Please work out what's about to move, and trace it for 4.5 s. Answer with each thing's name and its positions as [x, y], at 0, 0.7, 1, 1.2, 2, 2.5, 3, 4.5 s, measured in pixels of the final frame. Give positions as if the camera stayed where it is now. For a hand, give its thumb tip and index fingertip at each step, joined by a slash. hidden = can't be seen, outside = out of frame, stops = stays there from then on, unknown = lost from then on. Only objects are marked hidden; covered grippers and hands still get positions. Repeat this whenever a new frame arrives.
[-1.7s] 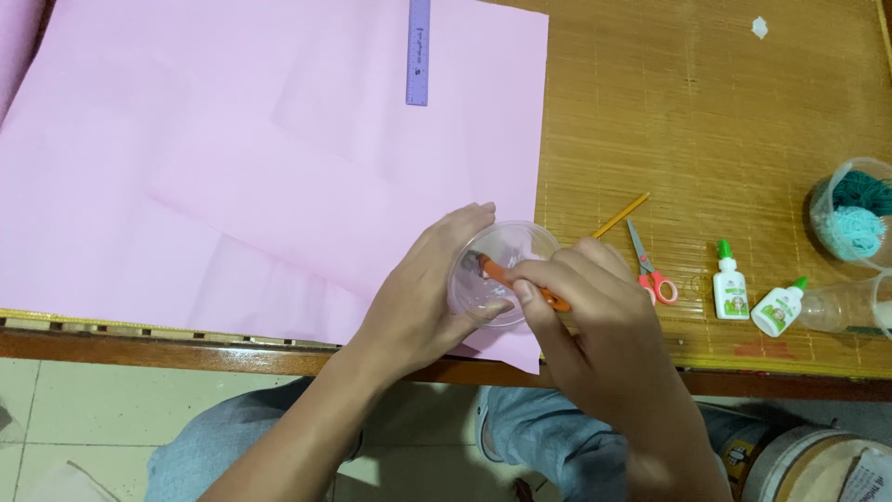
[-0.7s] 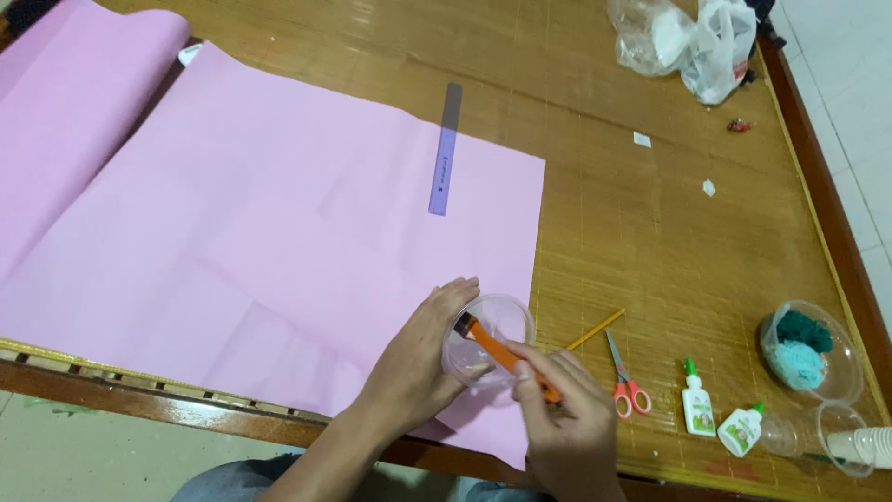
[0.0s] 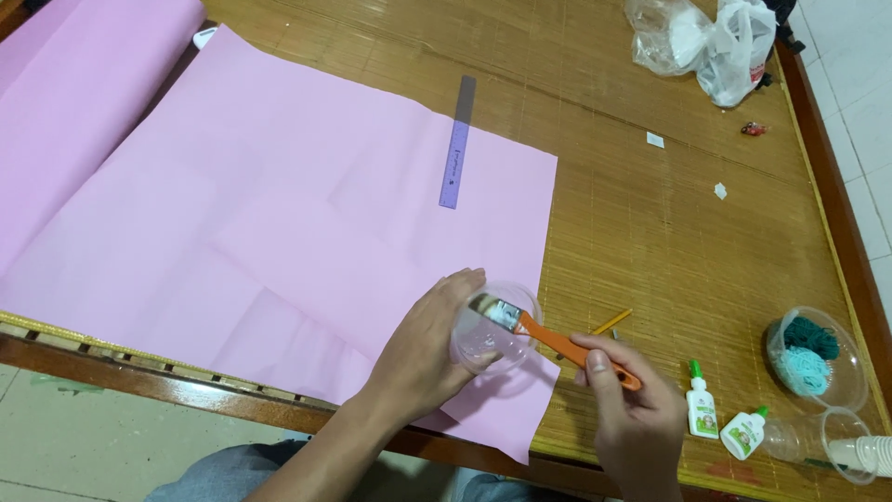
clear plastic cup: [492, 322] [492, 327] [493, 328] [491, 324] [487, 314] [490, 318] [492, 323] [477, 298]
orange-handled paintbrush: [549, 339] [507, 350] [516, 341] [534, 331] [582, 336] [552, 345] [553, 358] [486, 338]
left hand: [499, 356]/[485, 282] [502, 357]/[493, 291] [502, 360]/[489, 287] [499, 358]/[479, 279] [502, 352]/[478, 275] [501, 352]/[481, 279] [503, 355]/[491, 287] [469, 312]/[489, 286]
right hand: [596, 356]/[578, 341] [522, 371]/[514, 348] [540, 356]/[521, 334] [577, 346]/[554, 331] [638, 360]/[620, 344] [589, 373]/[580, 353] [580, 382]/[576, 363] [506, 390]/[493, 348]

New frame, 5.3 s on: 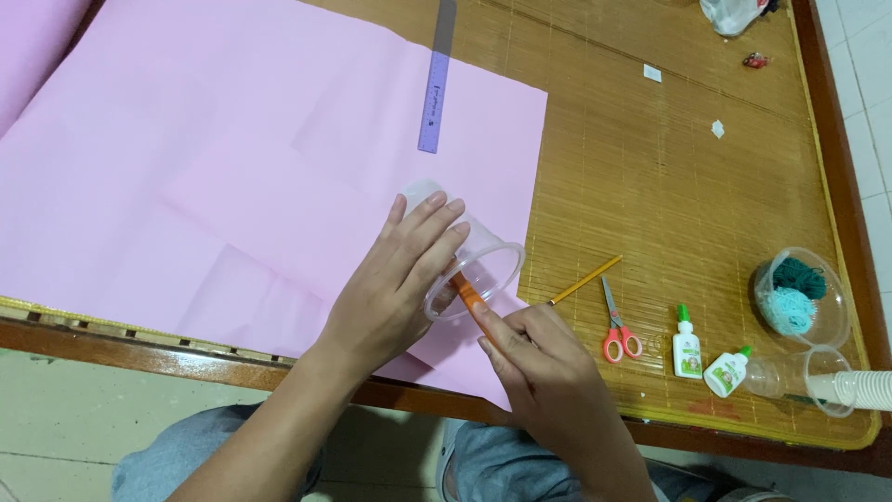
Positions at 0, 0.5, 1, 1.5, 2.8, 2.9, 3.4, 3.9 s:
clear plastic cup: [453, 248] [456, 245] [456, 240] [461, 245] [407, 474] [408, 491] [416, 455] [409, 463]
orange-handled paintbrush: [464, 289] [469, 285] [468, 275] [470, 271] outside outside [437, 487] [438, 491]
left hand: [457, 268]/[466, 231] [456, 261]/[466, 224] [461, 262]/[468, 222] [463, 267]/[467, 223] outside/[368, 423] outside/[382, 438] [456, 494]/[389, 399] [459, 497]/[395, 432]
right hand: [490, 342]/[473, 302] [496, 333]/[480, 295] [498, 327]/[480, 292] [499, 327]/[483, 291] outside outside outside outside

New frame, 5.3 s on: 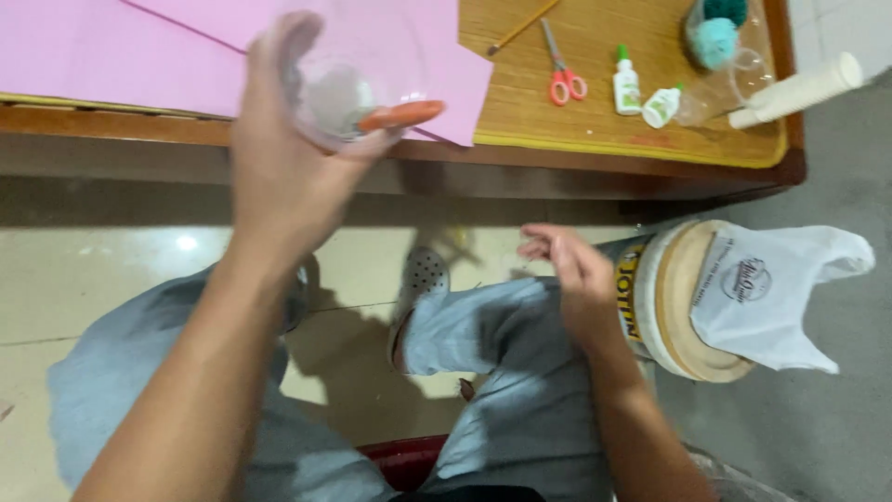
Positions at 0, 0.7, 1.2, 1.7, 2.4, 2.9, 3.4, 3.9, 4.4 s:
clear plastic cup: [353, 74] [371, 91] [380, 101] [377, 80] outside outside outside outside [441, 2]
orange-handled paintbrush: [387, 117] [399, 131] [405, 139] [418, 88] outside outside [492, 3] [478, 16] [468, 4]
right hand: [557, 241]/[528, 233] [543, 250]/[543, 245] [488, 149]/[528, 64] [414, 142]/[423, 86] [474, 26]/outside [409, 55]/[397, 10] [549, 11]/[528, 17] [516, 21]/[518, 6] outside

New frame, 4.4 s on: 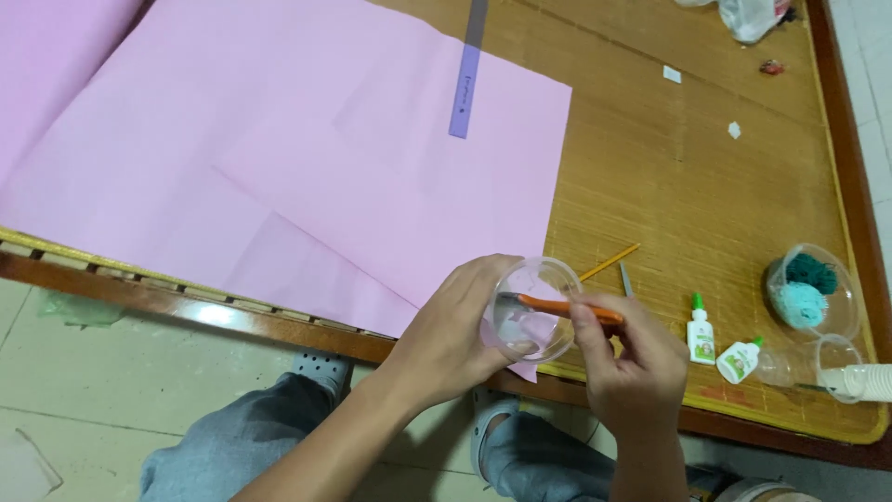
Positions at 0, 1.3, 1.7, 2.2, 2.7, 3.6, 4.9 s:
clear plastic cup: [528, 310] [496, 276] [497, 277] [500, 278] [504, 277] [497, 274] [502, 285]
orange-handled paintbrush: [551, 307] [497, 310] [512, 299] [504, 310] [501, 311] [492, 316] [478, 324]
left hand: [540, 347]/[530, 272] [492, 302]/[503, 244] [505, 307]/[504, 243] [499, 307]/[506, 249] [495, 304]/[510, 259] [477, 303]/[505, 253] [502, 313]/[506, 255]
right hand: [579, 309]/[577, 302] [518, 362]/[514, 339] [533, 351]/[536, 327] [526, 363]/[530, 338] [517, 363]/[518, 338] [507, 373]/[510, 345] [484, 381]/[485, 348]

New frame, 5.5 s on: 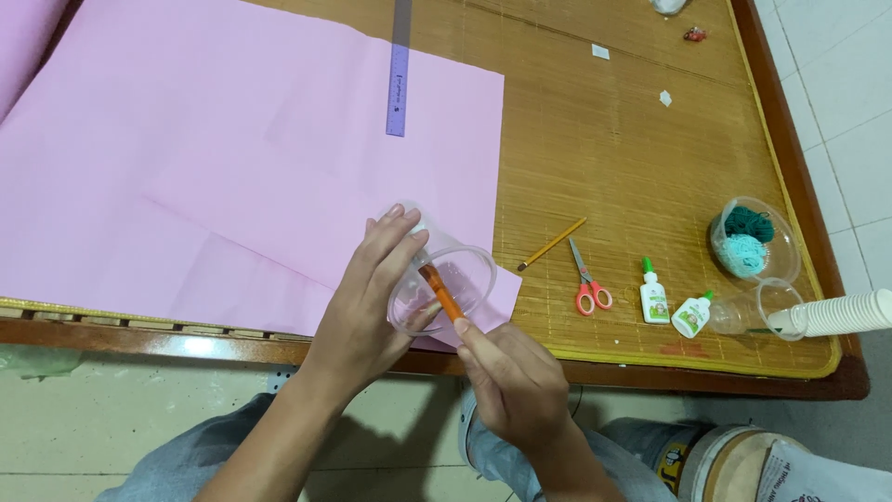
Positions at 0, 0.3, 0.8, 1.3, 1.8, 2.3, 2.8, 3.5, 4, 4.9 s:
orange-handled paintbrush: [438, 286] [432, 296] [423, 314] [437, 292] [422, 311] [442, 286] [425, 311] [428, 298] [445, 288] [445, 290]
left hand: [440, 297]/[427, 237] [428, 295]/[429, 241] [411, 299]/[434, 245] [441, 301]/[432, 241] [425, 299]/[436, 244] [444, 299]/[430, 238] [424, 300]/[436, 243] [432, 297]/[430, 239] [440, 294]/[436, 253] [439, 287]/[428, 250]
right hand: [464, 350]/[460, 323] [453, 354]/[446, 328] [434, 370]/[431, 338] [464, 352]/[458, 325] [434, 369]/[429, 338] [464, 343]/[458, 317] [437, 363]/[431, 333] [445, 358]/[440, 327] [470, 355]/[460, 330] [473, 360]/[460, 340]

